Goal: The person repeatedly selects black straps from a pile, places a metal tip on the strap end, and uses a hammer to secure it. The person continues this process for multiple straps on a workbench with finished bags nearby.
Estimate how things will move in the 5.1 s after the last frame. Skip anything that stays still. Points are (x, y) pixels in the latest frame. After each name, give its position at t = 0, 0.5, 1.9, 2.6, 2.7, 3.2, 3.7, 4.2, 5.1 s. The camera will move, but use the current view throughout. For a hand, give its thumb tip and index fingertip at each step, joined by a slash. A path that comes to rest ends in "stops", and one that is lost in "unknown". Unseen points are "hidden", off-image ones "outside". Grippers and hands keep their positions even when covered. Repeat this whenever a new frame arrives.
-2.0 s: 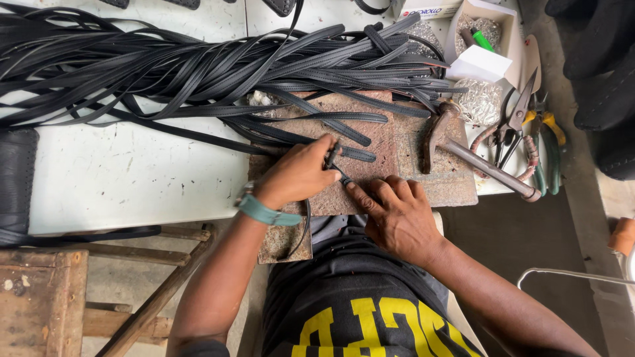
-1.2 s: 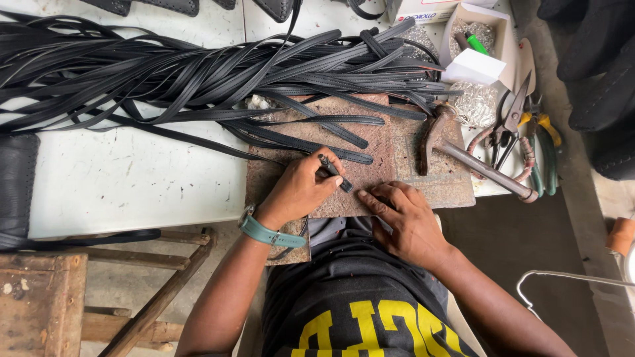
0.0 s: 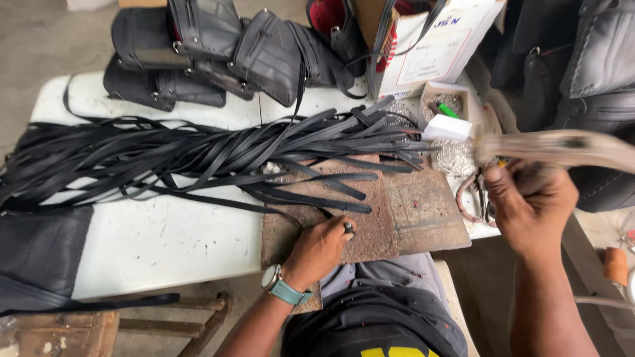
metal hammer: (541, 159) (583, 183) (462, 211) stops
small metal punch: (348, 229) (350, 226) (267, 250) (342, 225) (340, 225) (341, 216) (337, 222) (336, 214) (345, 215)
black leather strap: (308, 200) (308, 200) (306, 200) (306, 195) (305, 195) (304, 193) (304, 192) (300, 188) (305, 190)
left hand: (349, 236)/(349, 232) (348, 233)/(348, 226) (277, 256)/(270, 253) (350, 231)/(339, 230) (349, 231)/(340, 236) (348, 224)/(343, 230) (348, 234)/(344, 236) (343, 227)/(338, 231) (354, 224)/(349, 219)
right hand: (493, 174)/(499, 183) (562, 180)/(581, 152) (364, 213)/(364, 202) (361, 241)/(357, 231) (357, 238)/(355, 220) (366, 267)/(361, 239) (354, 268)/(357, 225) (359, 269)/(352, 233) (364, 274)/(359, 235)

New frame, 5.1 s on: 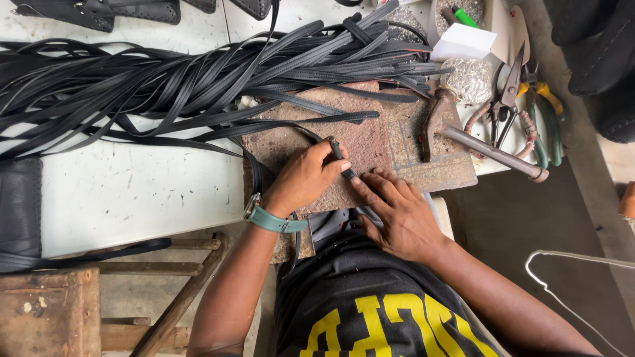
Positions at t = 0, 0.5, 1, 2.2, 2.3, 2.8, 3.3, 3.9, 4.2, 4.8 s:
metal hammer: (474, 144) (474, 144) (474, 144) (474, 144) (474, 144) (466, 138) (451, 104) (386, 147) (476, 121) (492, 115)
small metal punch: (337, 153) (323, 153) (329, 152) (333, 155) (333, 153) (337, 159) (342, 160) (339, 154) (284, 117) (268, 130)
black leather strap: (288, 124) (286, 125) (283, 124) (286, 125) (286, 126) (289, 127) (291, 125) (279, 122) (249, 121) (261, 122)
left hand: (347, 162)/(342, 156) (339, 163)/(331, 160) (342, 164)/(335, 158) (350, 164)/(335, 165) (353, 160)/(337, 164) (352, 166)/(342, 168) (356, 164)/(343, 154) (355, 159)/(344, 148) (265, 116)/(275, 109) (297, 135)/(301, 136)
right hand: (359, 216)/(353, 175) (359, 215)/(351, 173) (365, 209)/(357, 174) (387, 200)/(379, 182) (384, 203)/(375, 184) (458, 145)/(467, 128) (433, 134)/(456, 140) (421, 146)/(403, 118) (470, 144)/(482, 118) (477, 137)/(490, 115)

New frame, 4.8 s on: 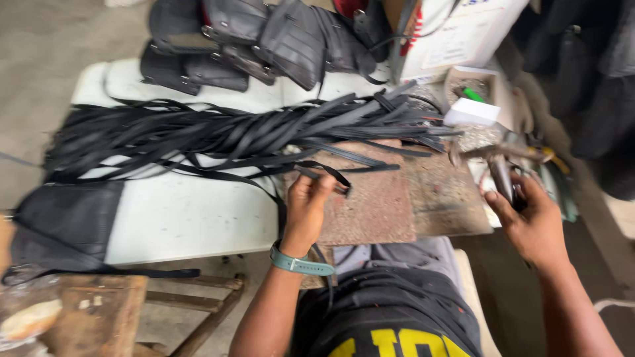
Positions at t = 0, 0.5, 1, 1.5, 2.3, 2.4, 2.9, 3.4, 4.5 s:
metal hammer: (501, 174) (535, 178) (482, 184) (489, 204) stops
small metal punch: (310, 175) (381, 203) (254, 223) (202, 248) (378, 244) (385, 239) (359, 203) (373, 203) (367, 209)
black leather strap: (308, 165) (327, 174) (299, 212) (285, 212) stops
black leather strap: (346, 171) (346, 171) (343, 163) (341, 155) (334, 193) (336, 192) (317, 185) (319, 185) (324, 190)
left hand: (332, 180)/(335, 181) (389, 210)/(383, 203) (271, 222)/(278, 222) (220, 240)/(220, 244) (382, 238)/(377, 222) (390, 239)/(383, 217) (375, 212)/(371, 215) (381, 216)/(371, 221) (383, 216)/(375, 211)
right hand: (491, 193)/(503, 176) (487, 216)/(496, 205) (476, 201)/(475, 177) (385, 173)/(385, 161) (394, 227)/(394, 219) (393, 224)/(394, 215) (409, 238)/(399, 217) (409, 254)/(390, 221) (410, 262)/(389, 229)

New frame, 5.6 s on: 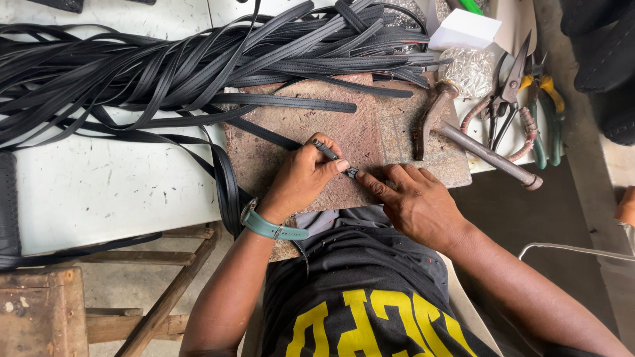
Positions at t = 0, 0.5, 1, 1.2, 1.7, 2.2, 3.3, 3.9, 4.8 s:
metal hammer: (470, 145) (470, 145) (464, 140) (470, 144) (470, 144) (466, 138) outside (478, 119) (476, 148)
small metal punch: (326, 152) (334, 150) (329, 147) (331, 146) (330, 147) (338, 152) (356, 144) (237, 120) (221, 206)
black leather strap: (270, 136) (271, 136) (271, 134) (270, 134) (271, 134) (276, 134) (272, 123) (266, 133) (228, 161)
black leather strap: (295, 102) (295, 102) (295, 102) (295, 102) (295, 102) (295, 102) (295, 102) (295, 102) (273, 99)
left hand: (346, 162)/(336, 155) (356, 160)/(334, 159) (351, 154)/(334, 157) (353, 156)/(336, 159) (353, 156)/(336, 159) (359, 160)/(343, 160) (370, 151)/(355, 132) (238, 112)/(245, 113) (237, 209)/(230, 206)
right hand: (385, 205)/(359, 172) (450, 168)/(447, 134) (454, 158)/(466, 127) (442, 167)/(439, 135) (380, 205)/(358, 172) (464, 148)/(474, 129) (624, 143)/outside (476, 136)/(488, 107) (340, 97)/(345, 86)

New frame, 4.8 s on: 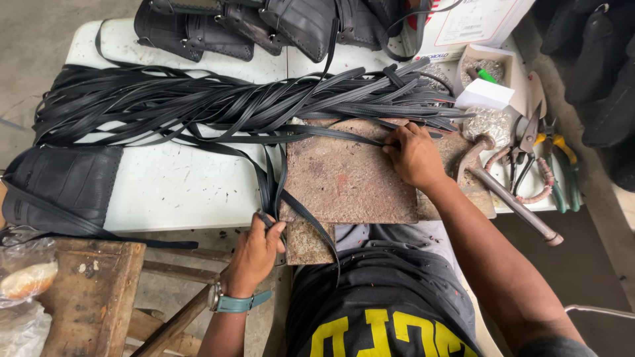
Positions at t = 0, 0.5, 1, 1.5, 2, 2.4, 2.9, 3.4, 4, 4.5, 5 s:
small metal punch: (267, 221) (289, 211) (326, 198) (376, 185) (380, 214) (378, 234) (374, 187) (379, 195) (351, 169) (387, 186) (363, 173)
black leather strap: (332, 133) (327, 144) (325, 172) (333, 142) (352, 148) (339, 154) (342, 152) stops
left hand: (281, 225)/(273, 223) (301, 216)/(296, 218) (341, 201)/(336, 202) (372, 186)/(370, 179) (373, 206)/(376, 205) (370, 220)/(375, 210) (386, 196)/(382, 199) (384, 204)/(376, 203) (366, 181)/(368, 181) (389, 194)/(386, 187) (375, 187)/(368, 184)
right hand: (381, 142)/(386, 134) (418, 178)/(421, 174) (405, 201)/(415, 189) (394, 206)/(399, 199) (395, 221)/(389, 205) (390, 216)/(388, 198) (395, 217)/(395, 199) (387, 245)/(389, 215) (393, 248)/(389, 211) (395, 248)/(391, 209) (400, 245)/(390, 208)

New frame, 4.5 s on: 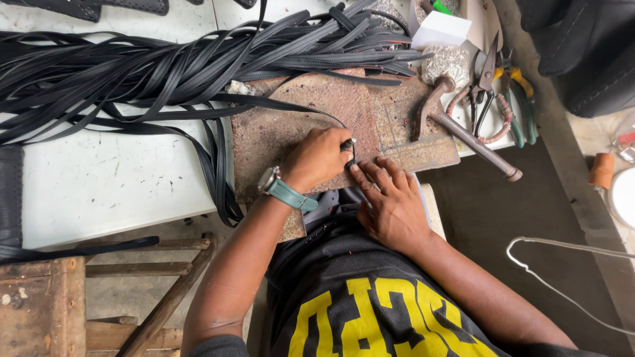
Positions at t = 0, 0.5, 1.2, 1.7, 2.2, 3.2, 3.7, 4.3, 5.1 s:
metal hammer: (461, 134) (461, 134) (461, 134) (464, 103) (532, 75) (467, 95) (461, 111) (464, 125) (464, 125)
small metal punch: (347, 144) (320, 132) (341, 143) (342, 131) (340, 131) (354, 149) (270, 118) (146, 239) (276, 199)
black leather strap: (295, 107) (293, 108) (293, 108) (288, 104) (288, 103) (286, 101) (271, 98) (203, 146) (203, 146)
black leather strap: hidden hidden hidden hidden hidden hidden hidden (252, 91) (299, 115)
left hand: (350, 152)/(347, 145) (334, 147)/(327, 144) (350, 156)/(342, 149) (354, 149)/(345, 148) (353, 145)/(347, 141) (353, 157)/(350, 147) (274, 125)/(272, 120) (166, 232)/(165, 240) (296, 184)/(287, 172)
right hand: (363, 207)/(354, 167) (368, 203)/(353, 166) (418, 173)/(412, 145) (457, 113)/(466, 99) (491, 86)/(509, 91) (459, 124)/(461, 108) (450, 123)/(451, 93) (300, 92)/(283, 67) (378, 157)/(370, 147)

